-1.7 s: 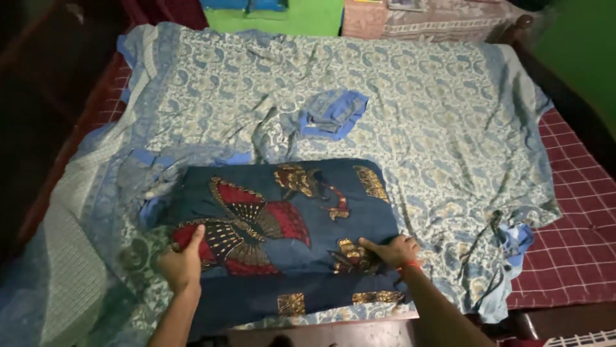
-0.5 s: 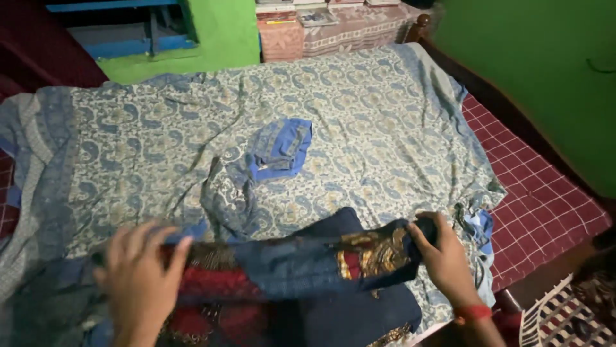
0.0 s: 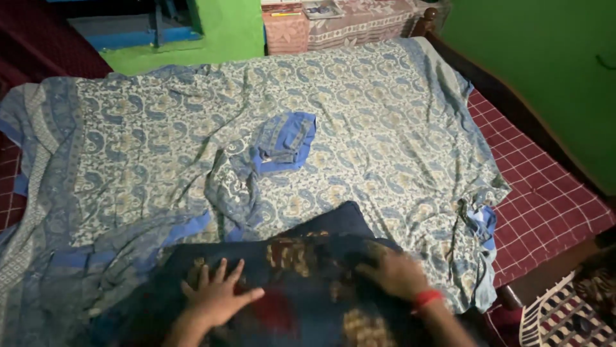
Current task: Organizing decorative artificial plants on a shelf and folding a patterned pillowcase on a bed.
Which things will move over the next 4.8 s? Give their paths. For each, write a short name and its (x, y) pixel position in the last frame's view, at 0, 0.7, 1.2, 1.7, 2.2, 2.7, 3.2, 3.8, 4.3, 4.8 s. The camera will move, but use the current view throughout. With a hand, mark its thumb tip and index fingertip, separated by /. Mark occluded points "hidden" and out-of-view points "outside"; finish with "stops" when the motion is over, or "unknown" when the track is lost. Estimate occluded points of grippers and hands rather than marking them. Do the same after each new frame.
navy butterfly-print pillow: (289, 299) (285, 319) (289, 309) (290, 312) (287, 320) (278, 272) (285, 269) (291, 277) (288, 276) (298, 333)
left hand: (261, 293)/(240, 263) (273, 321)/(243, 256) (280, 309)/(251, 252) (271, 287)/(247, 245) (262, 303)/(234, 267) (273, 285)/(244, 220) (294, 244)/(245, 227) (299, 256)/(250, 243) (295, 248)/(251, 232) (288, 315)/(259, 265)
right hand: (362, 266)/(368, 252) (310, 294)/(340, 255) (314, 271)/(336, 242) (320, 279)/(344, 250) (333, 293)/(360, 271) (346, 263)/(352, 217) (333, 249)/(354, 214) (335, 262)/(370, 250) (334, 253)/(371, 233) (352, 322)/(352, 299)

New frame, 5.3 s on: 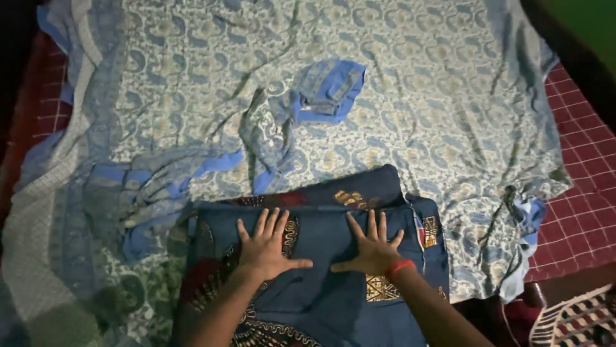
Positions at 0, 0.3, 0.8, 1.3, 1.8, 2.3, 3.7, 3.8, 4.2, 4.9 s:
navy butterfly-print pillow: (310, 280) (311, 275) (313, 271) (313, 275) (316, 273) (313, 279) (307, 281) (308, 283) (316, 285) (309, 266)
left hand: (310, 269)/(283, 212) (312, 281)/(279, 218) (313, 276)/(282, 215) (314, 263)/(284, 215) (324, 283)/(281, 217) (326, 265)/(285, 218) (256, 259)/(216, 232) (244, 263)/(211, 233) (239, 262)/(197, 234) (264, 243)/(227, 207)
right hand: (333, 274)/(351, 214) (326, 275)/(349, 218) (325, 265)/(346, 217) (335, 254)/(347, 219) (346, 253)/(379, 217) (347, 243)/(376, 217) (270, 267)/(294, 217) (283, 263)/(299, 220) (393, 268)/(435, 239) (417, 242)/(425, 224)

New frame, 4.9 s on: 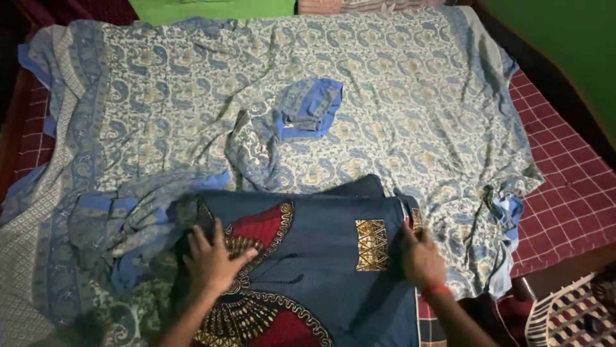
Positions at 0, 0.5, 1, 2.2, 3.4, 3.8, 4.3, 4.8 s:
navy butterfly-print pillow: (300, 270) (299, 271) (302, 270) (293, 281) (312, 277) (310, 285) (307, 277) (307, 290)
left hand: (255, 252)/(216, 219) (329, 304)/(293, 230) (327, 273)/(296, 221) (258, 272)/(220, 233) (248, 329)/(221, 270) (253, 344)/(218, 274) (254, 339)/(218, 270) (270, 339)/(229, 267)
right hand: (403, 237)/(409, 220) (314, 282)/(346, 231) (317, 278)/(347, 229) (257, 282)/(281, 230) (251, 335)/(275, 256) (241, 336)/(270, 259) (241, 325)/(274, 253) (277, 319)/(288, 259)

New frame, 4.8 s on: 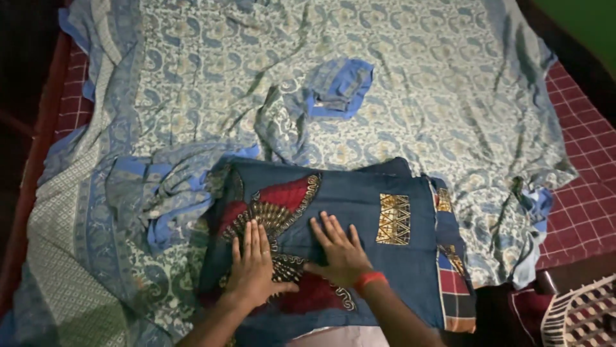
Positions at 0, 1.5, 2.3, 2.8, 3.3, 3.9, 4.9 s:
navy butterfly-print pillow: (332, 249) (353, 237) (336, 226) (332, 225) (344, 232) (334, 230) (334, 231)
left hand: (298, 291)/(259, 226) (373, 249)/(341, 188) (409, 266)/(400, 200) (414, 267)/(400, 202) (390, 252)/(403, 205) (359, 232)/(335, 169) (333, 202)/(319, 168)
right hand: (305, 273)/(314, 221) (390, 233)/(426, 204) (401, 237)/(447, 215) (399, 239)/(446, 218) (406, 236)/(449, 213) (378, 223)/(405, 189) (383, 216)/(407, 186)

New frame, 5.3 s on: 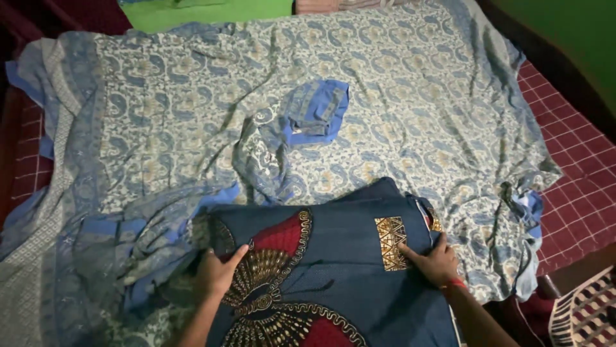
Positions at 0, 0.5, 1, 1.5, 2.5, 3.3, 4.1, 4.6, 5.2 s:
navy butterfly-print pillow: (322, 280) (336, 258) (320, 271) (303, 283) (303, 291) (298, 278) (301, 281) (289, 284) (287, 282)
left hand: (246, 248)/(218, 253) (216, 200)/(220, 209) (234, 242)/(237, 232) (293, 309)/(276, 232) (302, 301)/(273, 230) (340, 311)/(309, 231) (338, 309)/(309, 235) (252, 312)/(219, 246) (248, 313)/(216, 250)
right hand: (401, 249)/(449, 233) (495, 203)/(464, 227) (470, 243)/(443, 244) (326, 281)/(362, 228) (332, 271)/(363, 236) (362, 281)/(409, 243) (362, 278)/(410, 246) (292, 298)/(343, 258) (233, 321)/(289, 256)

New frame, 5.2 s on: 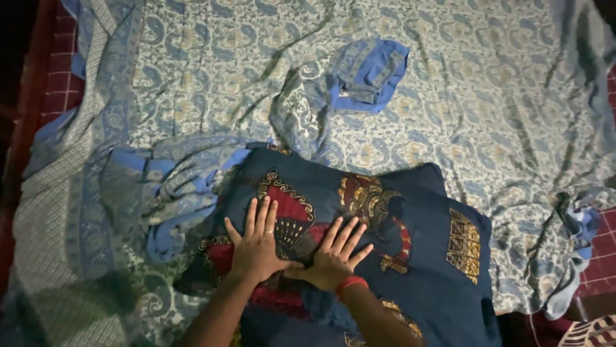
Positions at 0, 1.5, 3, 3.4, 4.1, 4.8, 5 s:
navy butterfly-print pillow: (342, 246) (352, 248) (356, 235) (413, 215) outside outside outside
left hand: (299, 269)/(272, 201) (300, 262)/(253, 209) (285, 180)/(253, 163) (332, 141)/(300, 142) outside outside outside
right hand: (283, 274)/(344, 220) (405, 314)/(447, 253) (455, 243)/(483, 250) (538, 235)/(546, 246) outside unknown

